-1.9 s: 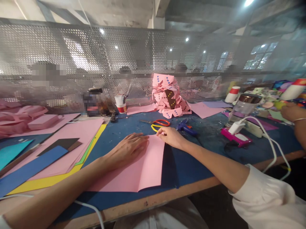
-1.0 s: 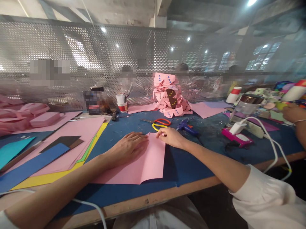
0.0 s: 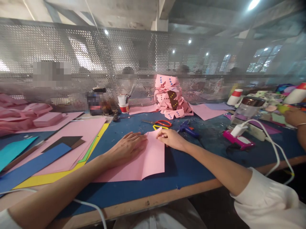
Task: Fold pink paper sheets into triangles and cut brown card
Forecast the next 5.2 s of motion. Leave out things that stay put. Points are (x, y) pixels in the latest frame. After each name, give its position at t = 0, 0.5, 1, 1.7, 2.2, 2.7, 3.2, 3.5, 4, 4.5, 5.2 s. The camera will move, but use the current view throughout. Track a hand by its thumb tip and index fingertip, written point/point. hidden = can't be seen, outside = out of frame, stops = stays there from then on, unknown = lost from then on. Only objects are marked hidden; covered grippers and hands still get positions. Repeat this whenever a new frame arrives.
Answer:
pink paper sheet folded into a triangle: (132, 167) (132, 166) (132, 165) (133, 165) (134, 163) (134, 164) (135, 163) (135, 161) (135, 161) (136, 161) (136, 158)
pink paper strip: (154, 153) (154, 153) (154, 151) (155, 151) (155, 149) (155, 149) (155, 149) (154, 146) (154, 146) (155, 145) (154, 142)
left hand: (143, 146)/(149, 140) (143, 147)/(150, 140) (143, 150)/(150, 145) (143, 150)/(150, 144) (141, 151)/(149, 146) (142, 151)/(148, 146) (142, 151)/(148, 146) (142, 149)/(146, 142) (142, 150)/(147, 145) (142, 151)/(148, 144) (141, 151)/(146, 146)

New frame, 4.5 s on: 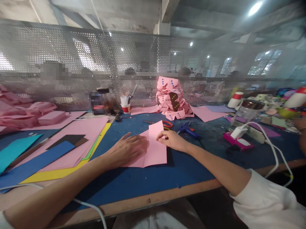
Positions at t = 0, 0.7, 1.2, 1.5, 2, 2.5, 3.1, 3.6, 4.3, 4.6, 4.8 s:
pink paper sheet folded into a triangle: (138, 160) (138, 157) (139, 157) (139, 157) (138, 157) (137, 151) (137, 146) stops
pink paper strip: (156, 145) (156, 142) (156, 142) (156, 142) (156, 142) (155, 139) stops
left hand: (143, 150)/(149, 144) (142, 151)/(148, 146) (143, 150)/(149, 145) (143, 150)/(148, 146) (143, 150)/(147, 150) (142, 151)/(146, 140) (141, 150)/(146, 140) (141, 151)/(145, 140) (135, 155)/(146, 148) stops

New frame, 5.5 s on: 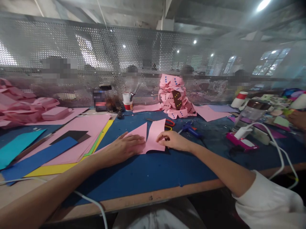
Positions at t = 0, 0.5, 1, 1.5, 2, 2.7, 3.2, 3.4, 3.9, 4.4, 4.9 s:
pink paper sheet folded into a triangle: (137, 141) (137, 141) (137, 140) (137, 140) (137, 140) (137, 139) (138, 139) (138, 139) (137, 138) (137, 138) (129, 147)
pink paper strip: (156, 136) (156, 136) (156, 135) (156, 135) (157, 136) (158, 137) (158, 138) (158, 138) (159, 139) (156, 136) (148, 140)
left hand: (137, 151)/(147, 147) (137, 151)/(147, 147) (140, 151)/(147, 148) (140, 151)/(146, 147) (140, 150)/(148, 151) (139, 150)/(148, 151) (139, 151)/(147, 151) (139, 151)/(147, 151) (139, 151)/(147, 151) (140, 148)/(145, 142) (139, 146)/(143, 138)
right hand: (161, 143)/(157, 143) (162, 144)/(157, 145) (160, 144)/(157, 143) (162, 145)/(157, 145) (160, 147)/(157, 144) (160, 147)/(157, 145) (160, 150)/(156, 147) (161, 150)/(157, 148) (162, 149)/(157, 148) (159, 140)/(156, 140) (156, 141)/(151, 136)

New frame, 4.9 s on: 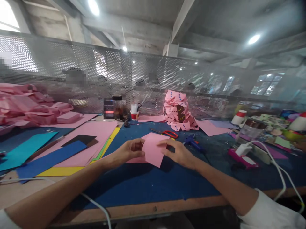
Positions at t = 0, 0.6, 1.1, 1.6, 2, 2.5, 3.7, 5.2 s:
pink paper sheet folded into a triangle: (137, 155) (138, 154) (133, 150) (134, 150) (139, 152) (138, 152) (134, 153) (148, 135)
pink paper strip: (154, 149) (144, 119) (139, 113) (140, 117) (153, 118) stops
left hand: (147, 154)/(150, 147) (142, 143)/(141, 132) (142, 151)/(149, 142) (141, 155)/(150, 148) (139, 149)/(144, 141) (135, 144)/(138, 139) (136, 143)/(137, 140) (139, 139)/(139, 141)
right hand: (162, 150)/(157, 146) (160, 116)/(156, 114) (150, 111)/(151, 111) (151, 117)/(153, 116) (152, 118)/(151, 118) (146, 168)/(144, 154) (148, 164)/(146, 156) (162, 131)/(161, 131)

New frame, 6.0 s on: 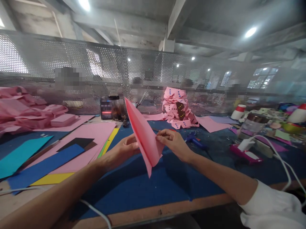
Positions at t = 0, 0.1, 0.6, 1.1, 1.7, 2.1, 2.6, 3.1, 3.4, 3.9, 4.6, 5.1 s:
pink paper sheet folded into a triangle: (146, 140) (146, 138) (144, 141) (151, 140) (152, 146) (148, 146) (145, 181) (145, 183) (146, 183) (146, 181) stops
left hand: (141, 143)/(150, 138) (141, 143)/(154, 141) (138, 142)/(157, 142) (142, 140)/(146, 141) (144, 144)/(148, 143) (143, 143)/(145, 142) (144, 159)/(145, 158) (149, 161)/(153, 161) stops
right hand: (157, 138)/(156, 137) (157, 138)/(156, 137) (155, 140)/(155, 139) (162, 133)/(162, 131) (161, 135)/(161, 135) (165, 129)/(164, 132) (158, 144)/(157, 145) (155, 151)/(155, 151) (158, 151)/(155, 151) (166, 148)/(158, 147) (170, 145)/(160, 145) (169, 146)/(161, 145)

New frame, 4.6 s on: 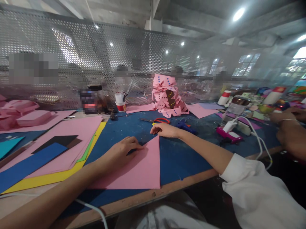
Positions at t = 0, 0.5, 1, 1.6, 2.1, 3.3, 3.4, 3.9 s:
right hand: (161, 134)/(151, 134) (160, 135)/(152, 134) (161, 134)/(152, 134) (158, 135)/(152, 134) (156, 136)/(152, 133) (154, 137)/(151, 133) (154, 138)/(151, 133) (160, 135)/(152, 133)

